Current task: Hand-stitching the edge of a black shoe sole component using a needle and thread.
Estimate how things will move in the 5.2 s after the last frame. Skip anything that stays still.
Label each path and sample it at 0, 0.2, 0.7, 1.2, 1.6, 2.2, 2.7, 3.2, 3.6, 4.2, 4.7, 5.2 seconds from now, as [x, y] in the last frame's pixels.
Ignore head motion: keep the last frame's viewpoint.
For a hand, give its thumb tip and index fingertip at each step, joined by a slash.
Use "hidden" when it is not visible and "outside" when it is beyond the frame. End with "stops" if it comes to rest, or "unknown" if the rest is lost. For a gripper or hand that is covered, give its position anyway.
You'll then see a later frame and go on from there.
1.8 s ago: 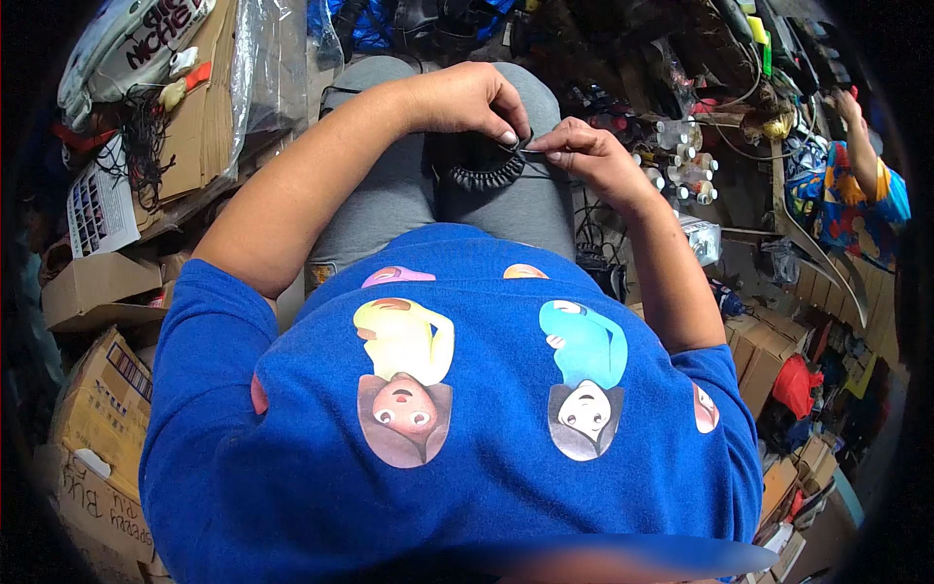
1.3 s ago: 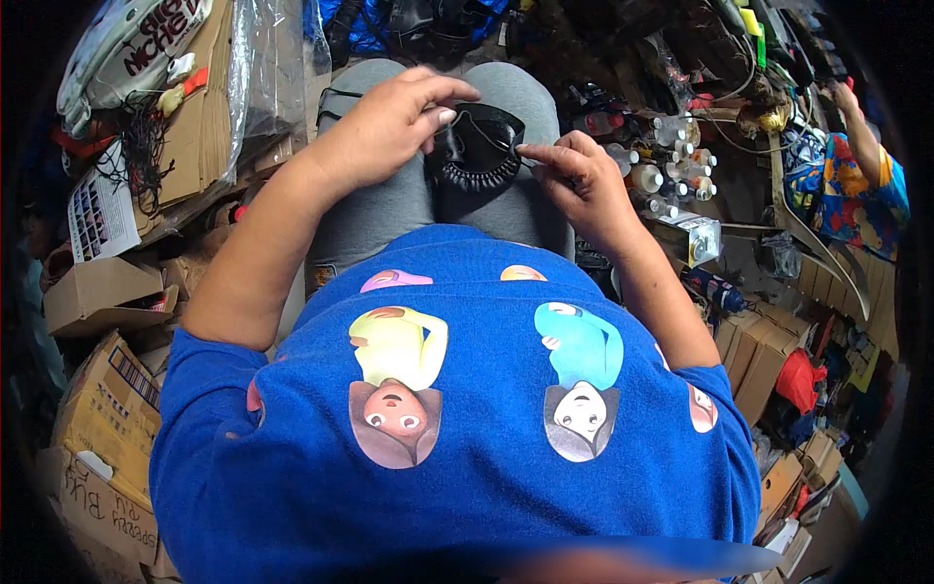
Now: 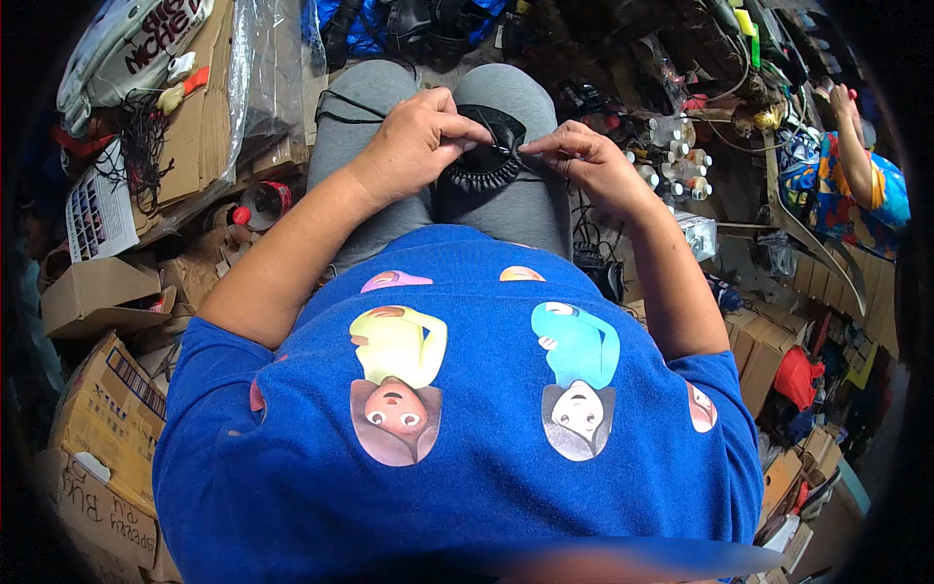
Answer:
black leather shoe piece: [486, 150] [486, 150] [485, 156] [493, 152] [490, 164] [492, 153] [496, 154] [485, 154] [472, 142] [472, 142] [475, 160] [469, 161]
black thread: [355, 107] [355, 107] [355, 106] [357, 108] [356, 102] [529, 154] [545, 138] [347, 101] [387, 166] [387, 120] [538, 166] [371, 88]
metal sewing needle: [511, 147] [511, 147] [511, 148] [514, 145] [513, 145] [547, 119] [575, 99] hidden hidden hidden [552, 141] [513, 149]
left hand: [463, 147]/[487, 138] [463, 146]/[486, 138] [482, 146]/[499, 139] [488, 152]/[490, 140] [494, 147]/[494, 134] [486, 142]/[486, 137] [486, 146]/[489, 140] [446, 149]/[458, 142] [406, 91]/[411, 93] [69, 161]/[62, 160] [491, 144]/[499, 115] [505, 149]/[502, 138]
right hand: [548, 167]/[524, 151] [548, 162]/[525, 151] [541, 168]/[519, 150] [526, 159]/[518, 141] [520, 153]/[523, 144] [546, 167]/[542, 158] [584, 112]/[588, 103] [555, 154]/[552, 152] [622, 80]/[599, 78] [715, 246]/[715, 240] [581, 161]/[572, 142] [530, 153]/[524, 141]

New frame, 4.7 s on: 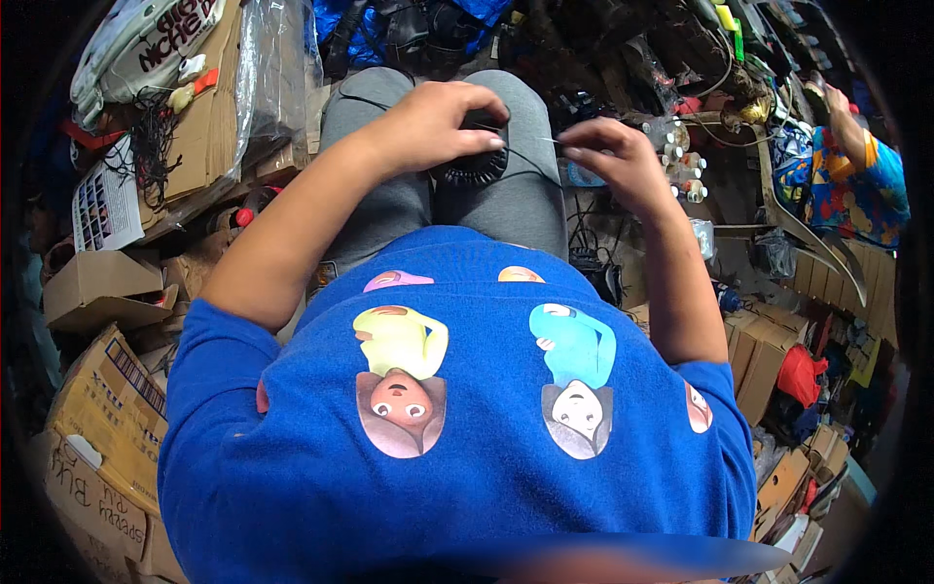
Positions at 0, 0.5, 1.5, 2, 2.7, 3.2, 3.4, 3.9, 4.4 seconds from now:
black thread: [534, 165] [376, 91] stops
metal sewing needle: [547, 140] [509, 148] [520, 156] [520, 156] [519, 155] [510, 153] [507, 154] [499, 148] hidden
left hand: [488, 142]/[496, 115] [501, 147]/[499, 137] [504, 149]/[506, 143] [507, 150]/[508, 143] [507, 150]/[510, 143] [499, 151]/[509, 143] [492, 156]/[511, 148] [488, 158]/[509, 152] [487, 155]/[501, 140]
right hand: [575, 158]/[566, 141] [526, 152]/[520, 141] [538, 161]/[526, 147] [540, 162]/[529, 150] [532, 164]/[525, 150] [533, 169]/[521, 153] [534, 173]/[519, 157] [542, 163]/[517, 157] [521, 157]/[509, 151]

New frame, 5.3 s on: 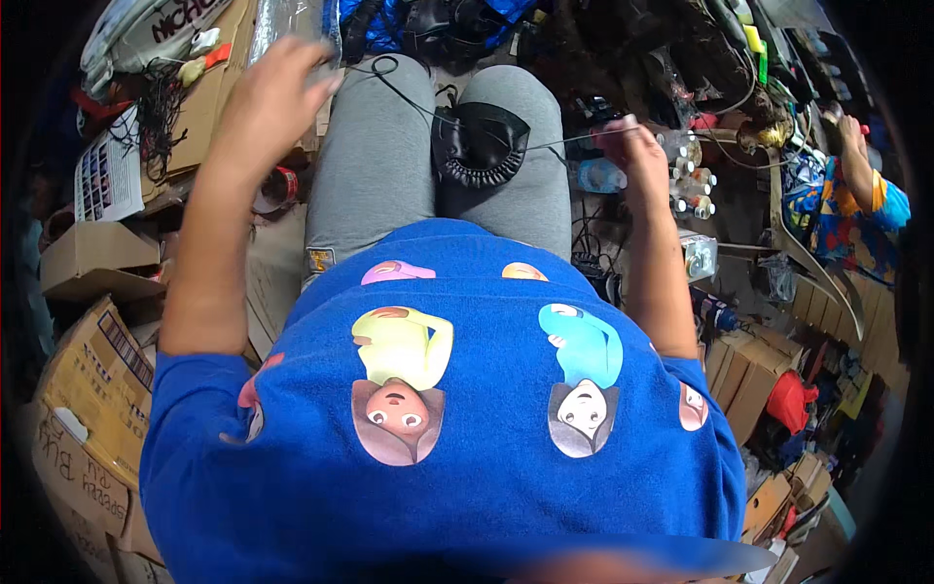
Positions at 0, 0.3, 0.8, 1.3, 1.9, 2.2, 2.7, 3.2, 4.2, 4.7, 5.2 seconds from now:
black leather shoe piece: [482, 146] [494, 145] [483, 144] [483, 144] [485, 141] [488, 141] [507, 141] [495, 138] [487, 153] stops
black thread: [409, 99] [546, 142] [545, 160] [556, 160] [365, 97] [365, 97] [380, 97] [435, 108] [532, 168] [524, 167] [524, 168]
metal sewing needle: hidden hidden hidden hidden hidden hidden hidden hidden [534, 149] [516, 146] [512, 145]
left hand: [360, 106]/[354, 85] [486, 142]/[482, 127] [406, 1]/[408, 51] [244, 62]/[261, 77] [439, 175]/[472, 138] [437, 177]/[464, 135] [453, 168]/[485, 134] [414, 125]/[411, 105] [515, 134]/[521, 123] [506, 133]/[525, 133] [507, 134]/[526, 134]
right hand: [624, 120]/[608, 126] [646, 106]/[636, 129] [622, 126]/[613, 157] [627, 183]/[625, 168] [515, 116]/[510, 109] [524, 120]/[532, 114] [535, 154]/[549, 156] [558, 103]/[565, 122] [556, 164]/[546, 151] stops

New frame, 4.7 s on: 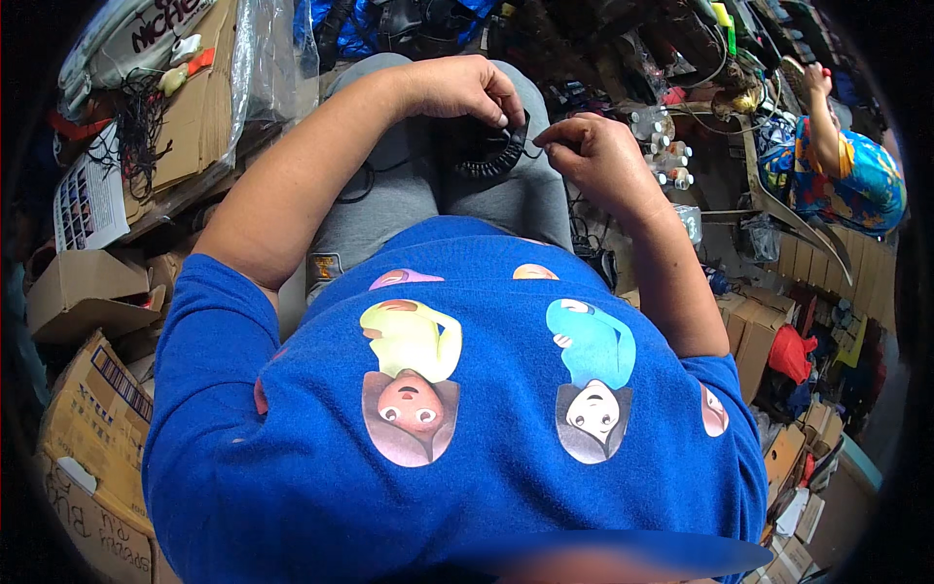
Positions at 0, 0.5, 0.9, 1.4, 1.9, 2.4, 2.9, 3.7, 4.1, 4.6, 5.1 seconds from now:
black thread: [531, 155] [530, 155] [361, 185] [361, 190] [347, 141] [351, 140] [350, 141] [351, 140] [352, 142] [353, 141] [362, 143]
metal sewing needle: hidden hidden hidden hidden [473, 141] [502, 140] [501, 139] [500, 138] [498, 143] [504, 145] [506, 142]
left hand: [502, 125]/[519, 125] [503, 126]/[519, 125] [503, 130]/[515, 124] [491, 125]/[508, 117] [451, 156]/[463, 141] [472, 137]/[486, 129] [476, 142]/[487, 134] [469, 143]/[489, 129] [472, 149]/[488, 135] [471, 149]/[488, 139] [487, 147]/[491, 134]
right hand: [554, 150]/[544, 142] [550, 153]/[540, 138] [547, 148]/[532, 135] [524, 151]/[518, 139] [544, 176]/[526, 147] [556, 159]/[528, 143] [551, 158]/[526, 142] [536, 161]/[523, 142] [533, 161]/[522, 145] [538, 164]/[524, 145] [527, 160]/[517, 142]

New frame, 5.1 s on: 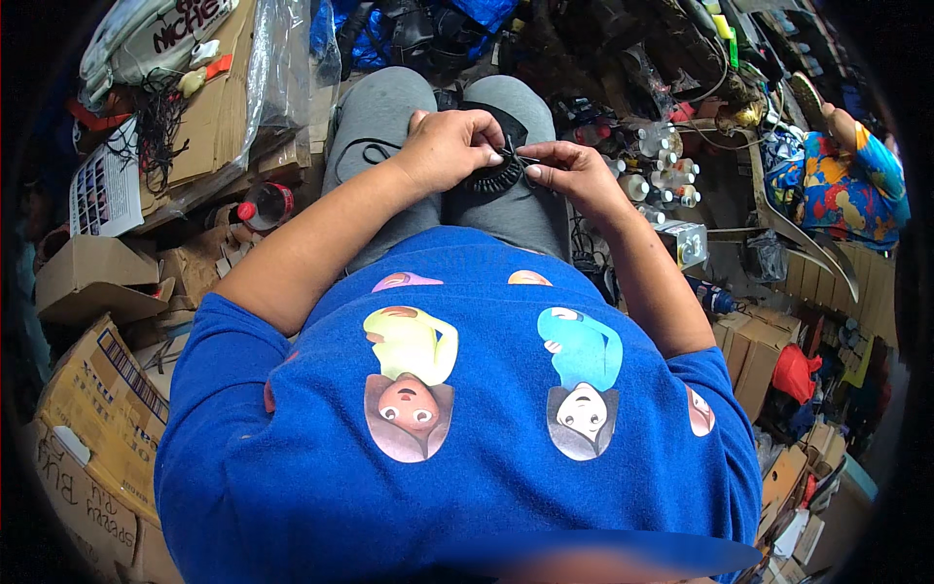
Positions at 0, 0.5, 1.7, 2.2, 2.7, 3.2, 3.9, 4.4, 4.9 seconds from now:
black thread: [369, 150] [364, 135] [392, 83] [377, 120] [367, 118] [365, 115] [385, 119] stops
metal sewing needle: [509, 155] [528, 151] [528, 150] [516, 155] [525, 150] hidden hidden hidden hidden
left hand: [491, 159]/[495, 146] [488, 149]/[488, 140] [507, 129]/[508, 115] [494, 154]/[495, 141] [481, 138]/[483, 130] [470, 147]/[474, 138] [494, 152]/[494, 146] [491, 154]/[495, 146] [478, 155]/[483, 149]
right hand: [529, 172]/[520, 155] [539, 152]/[544, 152] [539, 158]/[542, 154] [523, 162]/[527, 155] [533, 152]/[537, 157] [540, 151]/[539, 156] [556, 193]/[558, 182] [582, 122]/[583, 115] [543, 159]/[544, 158]

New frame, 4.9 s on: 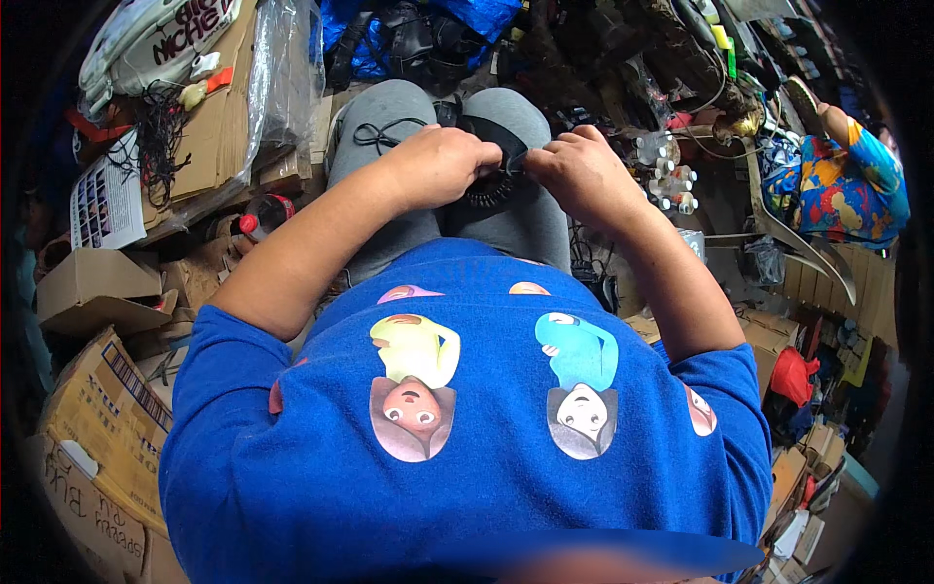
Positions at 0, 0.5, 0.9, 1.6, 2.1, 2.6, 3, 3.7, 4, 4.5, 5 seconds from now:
black thread: [381, 134] [424, 153] [489, 168] [542, 179] [367, 105] [365, 105] [367, 117] [414, 136] [406, 143] [390, 143] [384, 144]
metal sewing needle: hidden [605, 153] [533, 189] [524, 178] [518, 169] [520, 175] [498, 173] hidden hidden hidden hidden
left hand: [479, 171]/[484, 165] [386, 144]/[385, 141] [424, 175]/[420, 167] [454, 152]/[472, 124] [508, 168]/[510, 160] [495, 177]/[517, 171] [492, 165]/[498, 149] [337, 54]/[348, 91] [320, 60]/[315, 99] [297, 78]/[293, 110] [204, 110]/[208, 89]
right hand: [543, 174]/[544, 173] [619, 162]/[615, 165] [562, 191]/[553, 185] [600, 187]/[591, 170] [533, 179]/[529, 166] [547, 188]/[532, 180] [533, 184]/[525, 180] [644, 231]/[655, 241] [652, 236]/[669, 248] [663, 238]/[678, 252] [696, 164]/[684, 154]

